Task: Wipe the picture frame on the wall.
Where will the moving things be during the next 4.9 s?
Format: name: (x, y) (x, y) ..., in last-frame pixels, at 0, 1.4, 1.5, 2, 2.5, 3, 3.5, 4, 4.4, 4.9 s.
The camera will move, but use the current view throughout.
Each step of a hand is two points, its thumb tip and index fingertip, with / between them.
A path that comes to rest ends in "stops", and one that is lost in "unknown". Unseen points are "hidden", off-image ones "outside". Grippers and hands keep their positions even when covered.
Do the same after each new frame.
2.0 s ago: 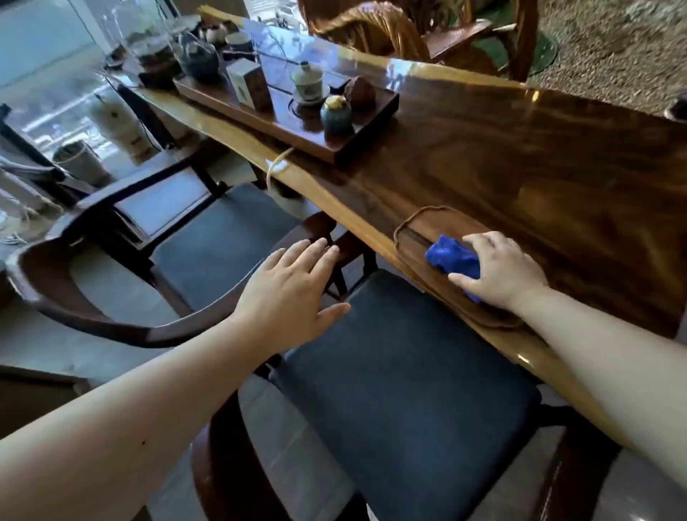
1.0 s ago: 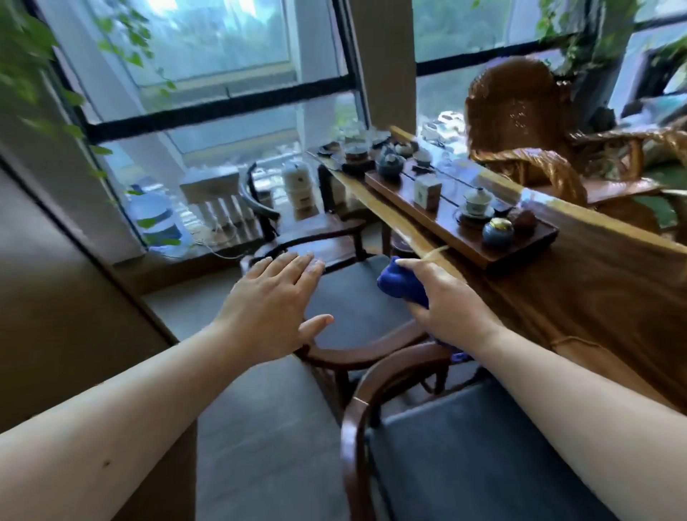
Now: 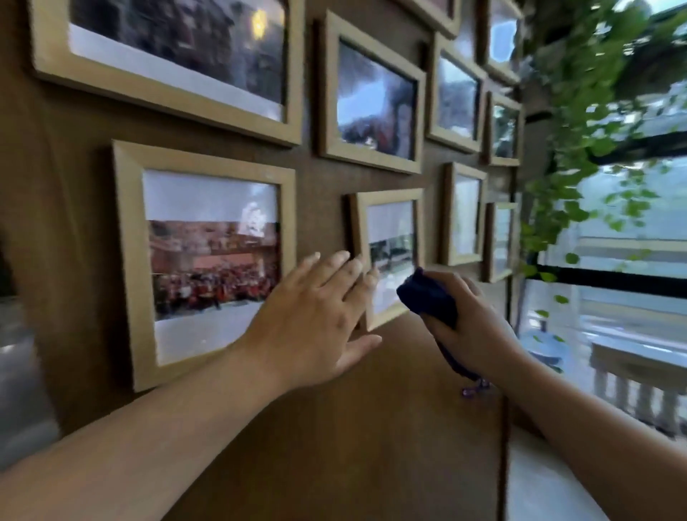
blue cloth: (430, 301) (205, 255) (206, 264) (202, 334) (262, 276) outside (273, 37) (214, 42) (129, 43) (311, 88)
left hand: (381, 334)/(368, 268) (153, 318)/(124, 200) (154, 319)/(125, 200) (156, 322)/(127, 200) (162, 311)/(141, 199) (132, 88)/outside (121, 67)/outside (123, 69)/outside (127, 77)/outside (180, 91)/outside
right hand: (421, 313)/(422, 270) (204, 282)/(202, 241) (208, 294)/(200, 254) (210, 357)/(193, 332) (263, 300)/(249, 262) outside (271, 33)/outside (221, 74)/(206, 26) (136, 75)/(110, 24) (307, 103)/(303, 61)

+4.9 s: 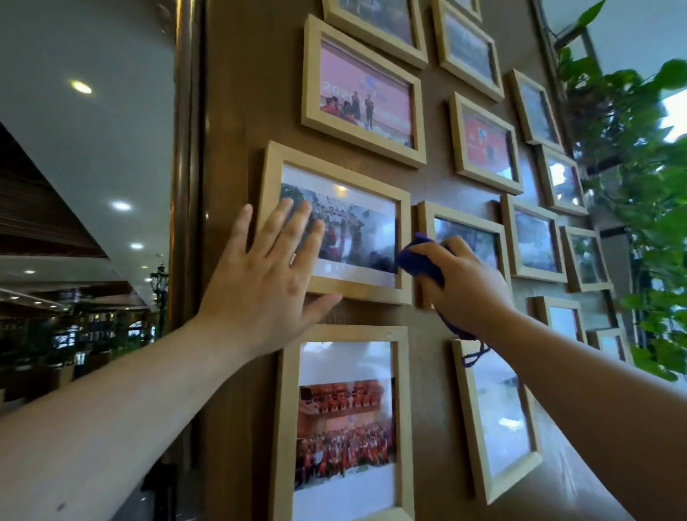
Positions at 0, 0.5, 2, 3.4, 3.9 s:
blue cloth: (422, 263) (486, 248) (475, 278) (500, 375) (511, 399)
left hand: (342, 290)/(315, 222) (467, 291)/(441, 230) (461, 300)/(432, 240) (483, 398)/(475, 335) (484, 397)/(476, 334)
right hand: (418, 275)/(415, 244) (480, 249)/(481, 225) (476, 292)/(469, 269) (500, 394)/(493, 367) (517, 420)/(507, 393)

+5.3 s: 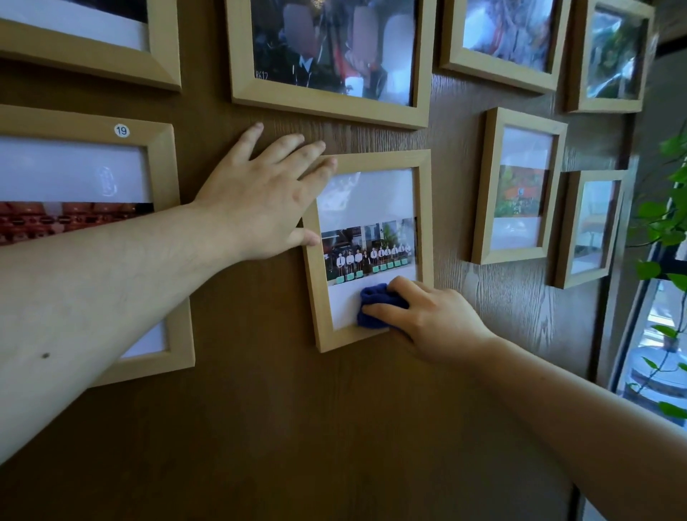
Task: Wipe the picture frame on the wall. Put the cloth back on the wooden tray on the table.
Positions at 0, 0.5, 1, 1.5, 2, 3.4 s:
blue cloth: (379, 305) (433, 285) (470, 294) outside hidden hidden
left hand: (322, 236)/(332, 152) (322, 239)/(327, 163) (391, 350)/(397, 269) outside/(589, 430) unknown
right hand: (391, 327)/(372, 307) (455, 317)/(430, 287) (485, 316)/(467, 269) outside unknown

